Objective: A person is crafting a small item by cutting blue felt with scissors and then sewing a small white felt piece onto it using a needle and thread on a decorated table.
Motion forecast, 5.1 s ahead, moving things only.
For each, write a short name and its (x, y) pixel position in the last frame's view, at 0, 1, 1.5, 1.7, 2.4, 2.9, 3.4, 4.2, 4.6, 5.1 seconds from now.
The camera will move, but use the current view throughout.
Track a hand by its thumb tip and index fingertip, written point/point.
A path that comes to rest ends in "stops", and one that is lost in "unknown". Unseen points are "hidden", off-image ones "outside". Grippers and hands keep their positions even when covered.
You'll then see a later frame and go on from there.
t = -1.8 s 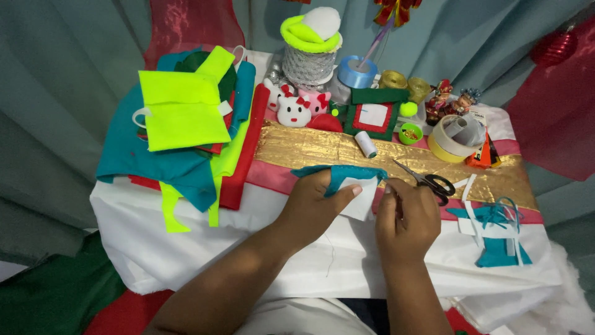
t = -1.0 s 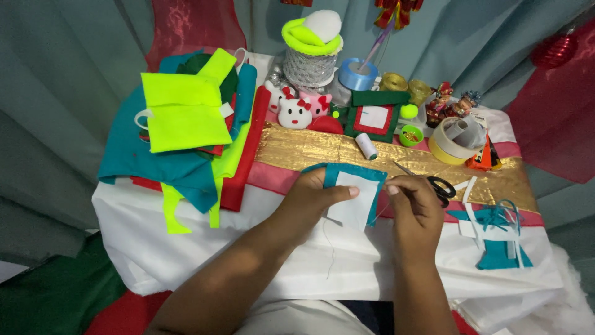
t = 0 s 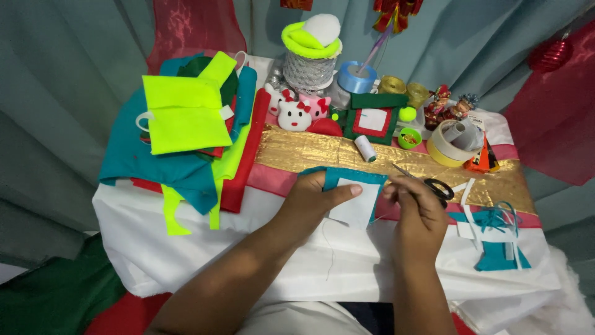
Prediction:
blue felt piece with white felt patch: (353, 195) (349, 193) (347, 192) (348, 193) (335, 183) (336, 184) (337, 184) (343, 187) stops
sewing needle with white thread: (387, 188) (376, 191) (375, 189) (378, 188) (362, 191) (362, 191) (363, 192) stops
left hand: (366, 182)/(361, 189) (370, 188)/(361, 193) (364, 187)/(365, 184) (365, 190)/(368, 183) (345, 182)/(350, 184) (352, 184)/(351, 191) (353, 183)/(355, 185) (363, 192)/(339, 208) (363, 190)/(343, 205) (362, 187)/(360, 191)
right hand: (402, 187)/(398, 178) (373, 195)/(374, 195) (375, 190)/(376, 189) (383, 188)/(379, 187) (364, 199)/(363, 191) (368, 197)/(365, 191) (370, 196)/(365, 190) (373, 196)/(368, 189) stops

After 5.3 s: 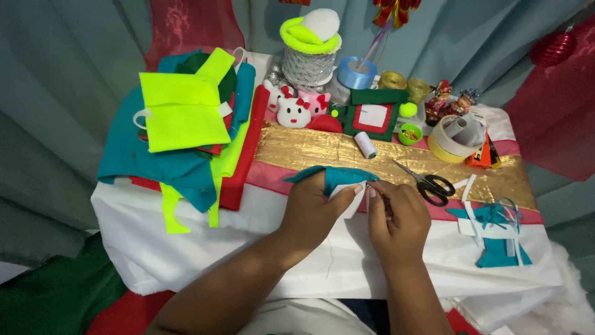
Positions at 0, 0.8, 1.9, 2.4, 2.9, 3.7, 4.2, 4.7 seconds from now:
left hand: (360, 183)/(363, 185) (356, 181)/(355, 184) (353, 176)/(353, 177) (358, 185)/(361, 183) (360, 192)/(362, 186) (362, 199)/(336, 211) (361, 184)/(356, 197) (361, 181)/(360, 187)

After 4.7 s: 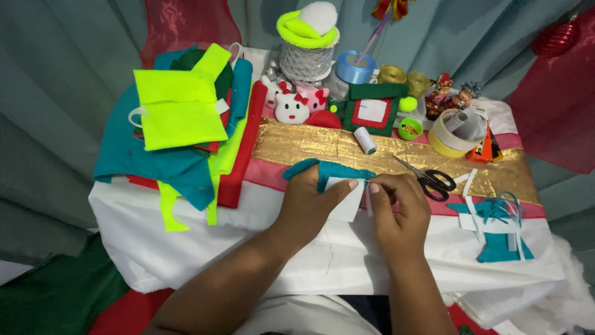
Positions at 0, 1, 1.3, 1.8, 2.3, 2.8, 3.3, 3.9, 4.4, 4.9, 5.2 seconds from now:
sewing needle with white thread: (368, 181) (370, 184) (368, 187) (369, 188) (368, 180) (373, 185) (370, 188) (346, 214) (356, 205) (365, 197) (370, 193)
left hand: (359, 177)/(358, 183) (356, 181)/(354, 184) (357, 184)/(353, 189) (360, 183)/(356, 189) (356, 171)/(355, 175) (361, 182)/(360, 182) (361, 185)/(360, 185) (359, 191)/(346, 207) (350, 177)/(349, 179) (352, 175)/(349, 179) (357, 182)/(357, 185)
right hand: (375, 181)/(370, 179) (369, 192)/(366, 187) (368, 191)/(365, 188) (366, 193)/(365, 189) (374, 183)/(374, 177) (377, 186)/(376, 184) (373, 187)/(373, 186) (355, 222)/(347, 218) unknown

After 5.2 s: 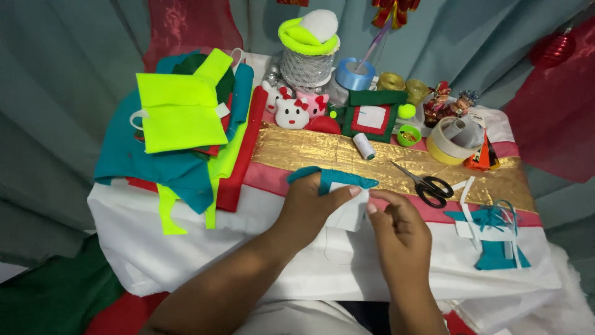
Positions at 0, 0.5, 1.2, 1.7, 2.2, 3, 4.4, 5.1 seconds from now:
sewing needle with white thread: (370, 198) (371, 204) (336, 213) (306, 262) (355, 239) (375, 191) (368, 195) (363, 196)
left hand: (358, 188)/(357, 190) (356, 189)/(353, 193) (355, 188)/(346, 198) (351, 183)/(341, 195) (351, 184)/(350, 188) (360, 190)/(346, 203) (350, 184)/(326, 206) (352, 189)/(331, 206)
right hand: (372, 208)/(371, 195) (372, 212)/(374, 213) (345, 222)/(342, 214) (300, 287)/(299, 286) (360, 239)/(365, 241) (372, 193)/(376, 183) (372, 196)/(373, 194) (367, 201)/(369, 202)

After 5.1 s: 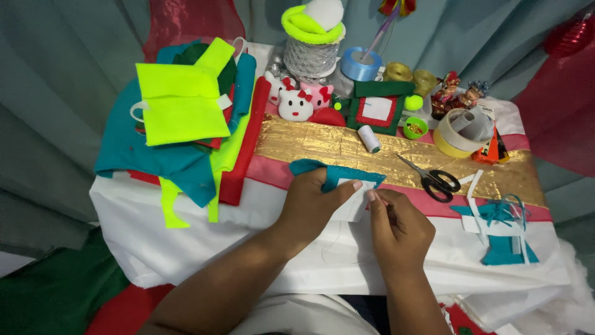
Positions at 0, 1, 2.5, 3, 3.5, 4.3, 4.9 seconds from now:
left hand: (358, 183)/(336, 200) (361, 188)/(335, 208) (363, 179)/(355, 198) (367, 184)/(355, 199) (365, 189)/(354, 200) (358, 183)/(348, 202) (365, 188)/(336, 206)
right hand: (373, 196)/(375, 196) (372, 192)/(369, 191) (375, 192)/(372, 191) (371, 195)/(370, 193) (369, 196)/(370, 195) (381, 196)/(383, 183) (372, 202)/(378, 189)

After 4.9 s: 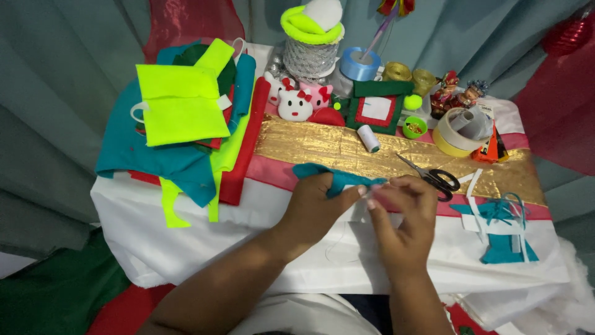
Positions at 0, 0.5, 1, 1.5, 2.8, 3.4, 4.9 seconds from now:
sewing needle with white thread: (367, 194) (318, 249) hidden hidden (364, 182) (367, 187) (367, 187)
left hand: (364, 186)/(335, 204) (360, 184)/(329, 202) (353, 177)/(337, 196) (353, 174)/(331, 192) (351, 177)/(333, 193) (354, 181)/(328, 202) (356, 183)/(330, 205)
right hand: (371, 200)/(377, 188) (329, 262)/(320, 254) unknown

